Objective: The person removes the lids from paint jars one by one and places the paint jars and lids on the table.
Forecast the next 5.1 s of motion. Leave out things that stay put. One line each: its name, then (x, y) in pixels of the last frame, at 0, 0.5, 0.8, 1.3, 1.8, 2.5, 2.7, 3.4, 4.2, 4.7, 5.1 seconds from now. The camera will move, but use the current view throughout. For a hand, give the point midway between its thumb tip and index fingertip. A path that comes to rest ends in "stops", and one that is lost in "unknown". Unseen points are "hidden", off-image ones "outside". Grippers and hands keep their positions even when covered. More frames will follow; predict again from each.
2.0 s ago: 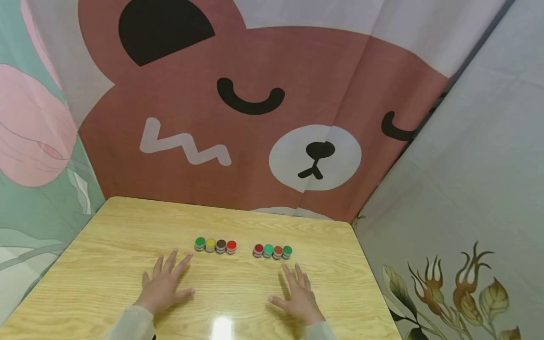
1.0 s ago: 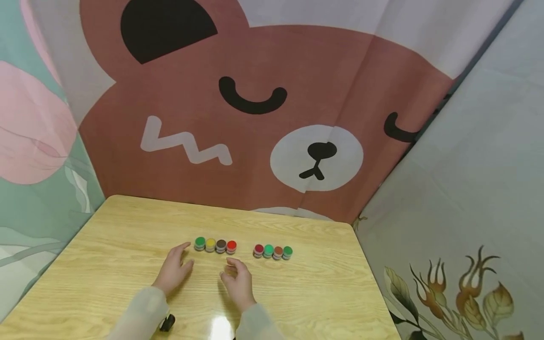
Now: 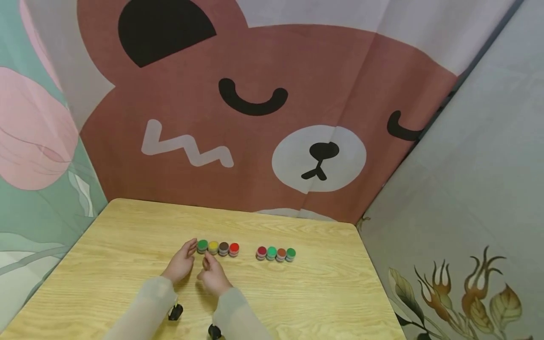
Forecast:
green paint jar: (202, 248) (202, 248) (202, 249) (201, 251) (205, 265) (222, 279) (226, 281) (232, 282) stops
green jar lid: (202, 244) (202, 244) (202, 245) (201, 247) (205, 261) (222, 275) (226, 277) (233, 279) stops
left hand: (197, 248) (195, 248) (194, 250) (195, 252) (202, 263) (221, 276) (225, 279) (232, 277) stops
right hand: (203, 264) (201, 259) (202, 261) (202, 261) (211, 267) (226, 279) (230, 282) (237, 285) stops

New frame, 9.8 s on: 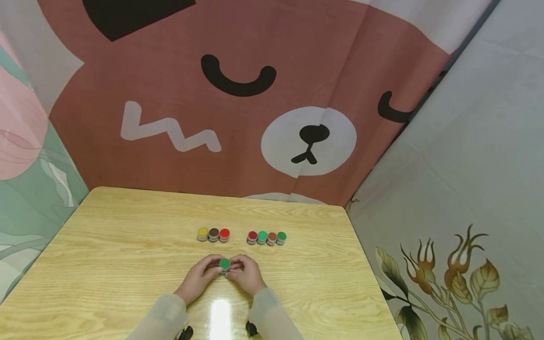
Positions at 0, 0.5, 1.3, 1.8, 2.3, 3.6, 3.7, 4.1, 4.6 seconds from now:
green paint jar: (224, 268) (225, 268) (225, 268) (226, 269) (227, 268) (233, 259) stops
green jar lid: (224, 263) (225, 263) (225, 263) (226, 263) (225, 261) (211, 283) (211, 284) (210, 286) (210, 281)
left hand: (226, 263) (224, 262) (227, 270) (226, 270) (226, 265) (213, 284) (214, 286) (215, 286) (213, 282)

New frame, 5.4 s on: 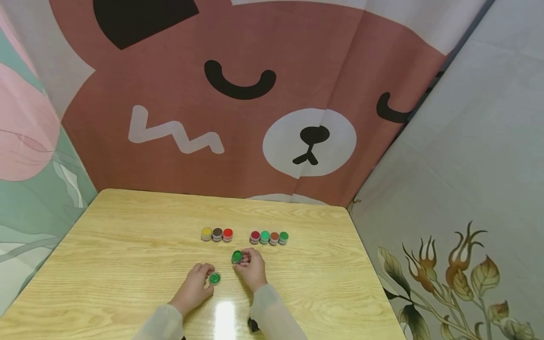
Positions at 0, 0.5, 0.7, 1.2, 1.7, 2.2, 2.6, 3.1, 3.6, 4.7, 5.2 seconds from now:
yellow paint jar: (207, 233) (207, 233) (207, 233) (207, 233) (207, 233) (206, 233) (204, 240) (203, 250) (202, 255) (233, 279) (240, 283)
left hand: (215, 281) (208, 277) (204, 271) (201, 252) (198, 238) (199, 236) (198, 241) (200, 252) (199, 255) (233, 282) (240, 285)
right hand: (238, 261) (237, 250) (230, 250) (214, 251) (212, 246) (210, 246) (210, 246) (209, 254) (207, 256) (240, 281) (246, 285)

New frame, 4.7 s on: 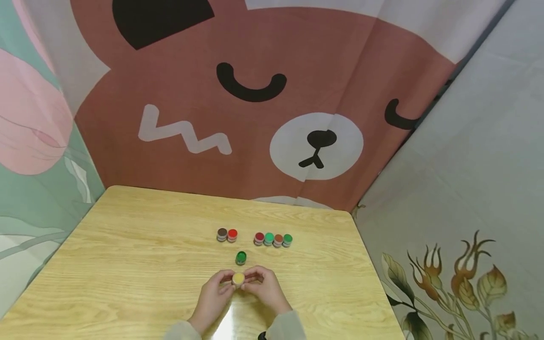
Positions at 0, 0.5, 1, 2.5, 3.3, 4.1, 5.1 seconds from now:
yellow paint jar: (238, 280) (244, 284) stops

